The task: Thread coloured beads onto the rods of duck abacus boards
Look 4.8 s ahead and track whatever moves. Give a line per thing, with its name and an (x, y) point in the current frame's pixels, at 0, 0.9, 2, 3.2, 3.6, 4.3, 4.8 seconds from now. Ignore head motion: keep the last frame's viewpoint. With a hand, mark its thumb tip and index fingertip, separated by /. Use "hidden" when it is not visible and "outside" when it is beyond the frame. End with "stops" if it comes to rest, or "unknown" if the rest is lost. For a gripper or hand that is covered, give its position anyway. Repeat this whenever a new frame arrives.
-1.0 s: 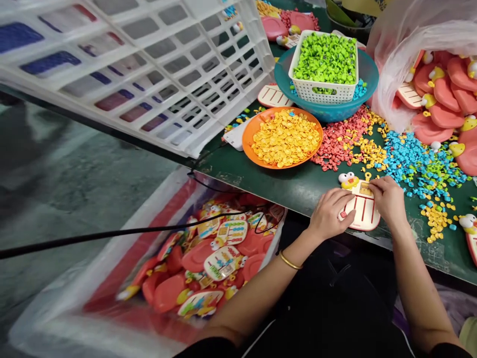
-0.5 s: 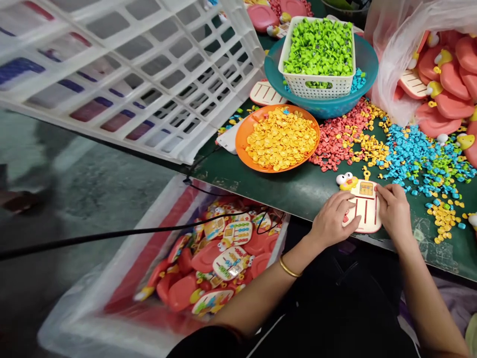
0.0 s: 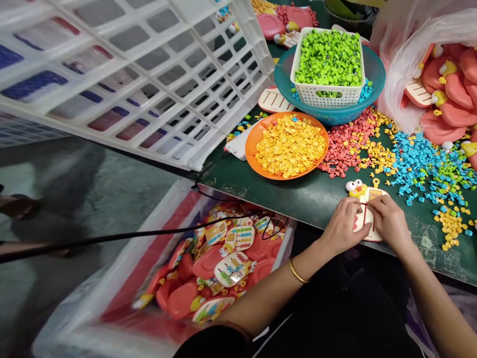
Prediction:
duck abacus board: (370, 214) (377, 213) (372, 212) (376, 213) (373, 212) (378, 214) (379, 215)
left hand: (369, 224)/(363, 213) (372, 216)/(375, 201) (367, 210)/(369, 202) (367, 217)/(372, 208) (369, 218)/(364, 210) (374, 221)/(370, 207) (373, 220)/(371, 203)
right hand: (374, 200)/(367, 201) (391, 198)/(383, 195) (376, 206)/(367, 204) (377, 203)/(369, 201) (365, 207)/(357, 210) (370, 168)/(364, 164) (388, 187)/(383, 185)

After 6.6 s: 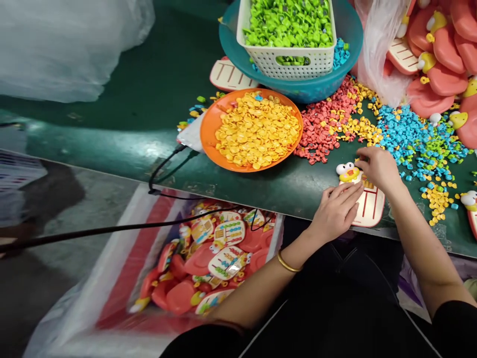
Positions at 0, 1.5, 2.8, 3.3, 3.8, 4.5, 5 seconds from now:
left hand: (358, 204)/(365, 187) (364, 211)/(357, 196) (362, 208)/(361, 193) (363, 209)/(361, 193) (363, 207)/(356, 193) (362, 205)/(363, 185) (363, 207)/(377, 196)
right hand: (354, 156)/(352, 156) (379, 185)/(370, 181) (368, 157)/(363, 157) (376, 174)/(370, 175) (369, 172)/(361, 171) (373, 192)/(361, 186) (387, 176)/(380, 175)

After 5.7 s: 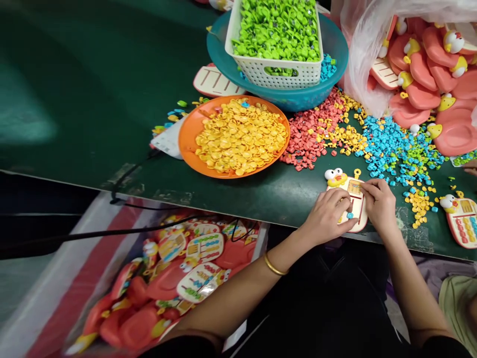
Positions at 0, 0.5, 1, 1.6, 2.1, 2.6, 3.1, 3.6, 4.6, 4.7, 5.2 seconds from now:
small blue bead: hidden hidden hidden hidden (364, 186) (365, 190) (367, 190) (359, 206) hidden hidden hidden
left hand: (357, 221)/(351, 212) (358, 222)/(350, 214) (358, 219)/(360, 197) (356, 222)/(365, 203) (359, 222)/(353, 206) (360, 224)/(353, 208) (358, 225)/(352, 208) (358, 212)/(366, 202) (369, 232)/(363, 203) (368, 233)/(360, 207) (364, 228)/(355, 210)
right hand: (365, 190)/(357, 189) (364, 195)/(357, 195) (379, 179)/(372, 180) (369, 193)/(360, 190) (366, 192)/(359, 189) (366, 191)/(361, 186) (366, 191)/(364, 193) (363, 213)/(355, 215) (384, 183)/(379, 183) (379, 185)/(375, 185) (361, 196)/(352, 194)

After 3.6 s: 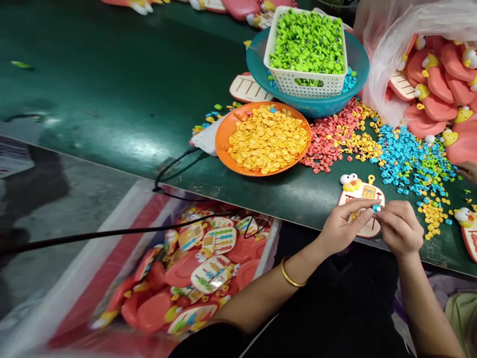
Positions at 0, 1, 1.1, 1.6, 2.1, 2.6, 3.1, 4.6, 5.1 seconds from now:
left hand: (376, 214)/(383, 205) (383, 236)/(378, 208) (381, 237)/(375, 211) (378, 232)/(369, 214) (379, 233)/(378, 204) (373, 220)/(370, 201) (374, 216)/(381, 208) (381, 232)/(386, 196) (378, 230)/(382, 186)
right hand: (380, 216)/(374, 217) (399, 189)/(393, 189) (395, 191)/(389, 191) (376, 201)/(367, 198) (387, 189)/(383, 188) (407, 176)/(399, 174) (384, 191)/(376, 188) (402, 171)/(397, 172) (387, 187)/(379, 188)

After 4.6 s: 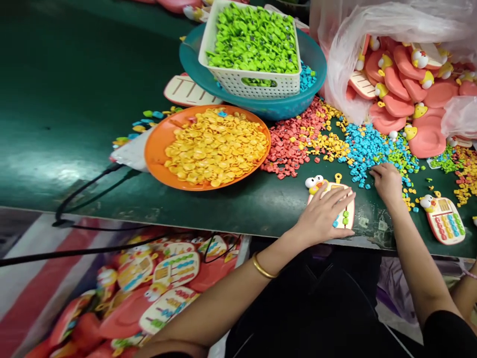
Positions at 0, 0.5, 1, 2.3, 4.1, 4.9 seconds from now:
duck abacus board: (335, 209) (336, 207) (335, 209) (332, 211) (291, 270) hidden
left hand: (353, 234)/(355, 197) (351, 231)/(351, 187) (351, 234)/(350, 191) (351, 213)/(357, 219) outside outside
right hand: (370, 170)/(366, 171) (357, 187)/(350, 189) (357, 186)/(350, 182) (354, 221)/(344, 214) (304, 245)/(302, 236) (196, 335)/(189, 320)

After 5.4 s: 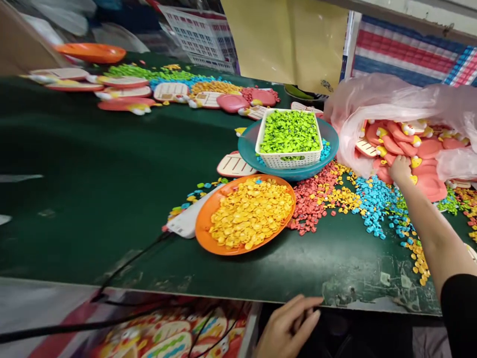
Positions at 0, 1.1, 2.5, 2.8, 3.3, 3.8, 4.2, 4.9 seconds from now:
duck abacus board: (399, 165) (341, 273) (348, 271) (348, 273) (353, 277) stops
right hand: (387, 160)/(395, 156) (363, 244)/(362, 243) (358, 260)/(354, 257) (345, 265)/(338, 266) (337, 221)/(338, 224) (362, 248)/(360, 251) (363, 256)/(359, 259) (357, 241)/(356, 243)

